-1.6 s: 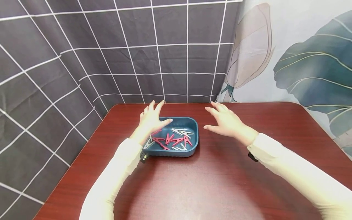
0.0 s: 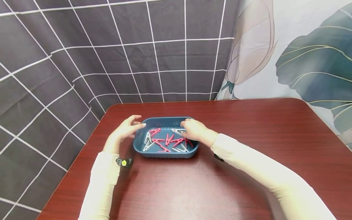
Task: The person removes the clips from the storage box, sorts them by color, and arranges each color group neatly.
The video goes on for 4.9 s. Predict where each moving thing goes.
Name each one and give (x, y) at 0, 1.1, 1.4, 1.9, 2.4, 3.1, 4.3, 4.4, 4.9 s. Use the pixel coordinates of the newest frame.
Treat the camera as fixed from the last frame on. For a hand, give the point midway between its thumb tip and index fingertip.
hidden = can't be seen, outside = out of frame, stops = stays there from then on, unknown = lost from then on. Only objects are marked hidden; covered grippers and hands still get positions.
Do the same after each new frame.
white clothespin: hidden hidden hidden hidden (183, 125) (202, 116) (209, 127) stops
left hand: (145, 121) (141, 130) (141, 130) (141, 132) stops
right hand: (184, 131) (185, 134) (186, 134) (184, 134) (185, 126) (205, 114) (213, 126) (213, 126) (214, 121)

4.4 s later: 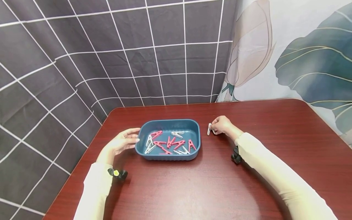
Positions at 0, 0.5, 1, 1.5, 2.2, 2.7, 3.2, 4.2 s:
white clothespin: (184, 151) (184, 151) (184, 151) (184, 151) (184, 151) hidden hidden (177, 147)
right hand: (214, 128) (214, 123) (210, 113) (194, 124) (184, 147) (181, 148) (182, 149) (183, 150)

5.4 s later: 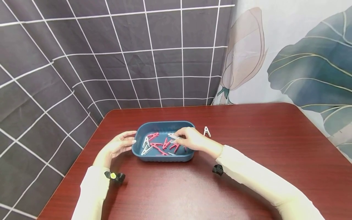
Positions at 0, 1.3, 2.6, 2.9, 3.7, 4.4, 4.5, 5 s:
white clothespin: (174, 138) (209, 128) (217, 132) stops
right hand: (176, 141) (210, 128) (219, 131) (218, 130) (219, 126) (201, 115) (197, 115) (177, 127)

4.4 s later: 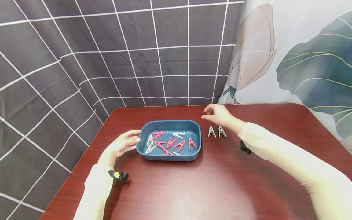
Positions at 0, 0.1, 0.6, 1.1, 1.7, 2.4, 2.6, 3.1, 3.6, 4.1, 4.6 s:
white clothespin: (178, 134) (178, 134) (178, 134) (178, 134) (176, 134) (175, 134) (174, 134) (174, 128) (184, 126) (197, 125) (209, 129)
right hand: (207, 115) (202, 115) (182, 126) (177, 132) (180, 135) (178, 135) (177, 135) (177, 129) (186, 127) (200, 125) (212, 130)

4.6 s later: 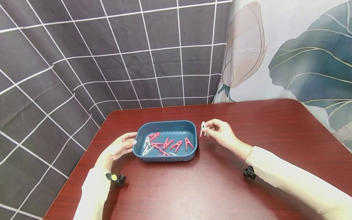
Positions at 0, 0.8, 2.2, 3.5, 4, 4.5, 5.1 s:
white clothespin: (203, 128) (208, 143) stops
right hand: (206, 129) (210, 144) (213, 134) (166, 135) (154, 143) (149, 150) (146, 153)

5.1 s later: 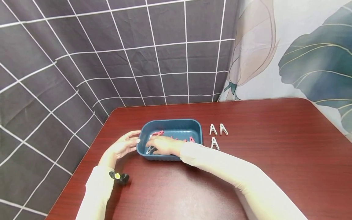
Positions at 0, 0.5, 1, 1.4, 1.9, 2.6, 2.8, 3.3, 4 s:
white clothespin: (150, 150) (150, 151) (152, 152) (154, 153) (152, 151) (149, 142) (151, 137) (165, 131) (198, 156)
right hand: (150, 152) (152, 153) (155, 152) (156, 152) (156, 152) (152, 143) (154, 140) (168, 132) (189, 132)

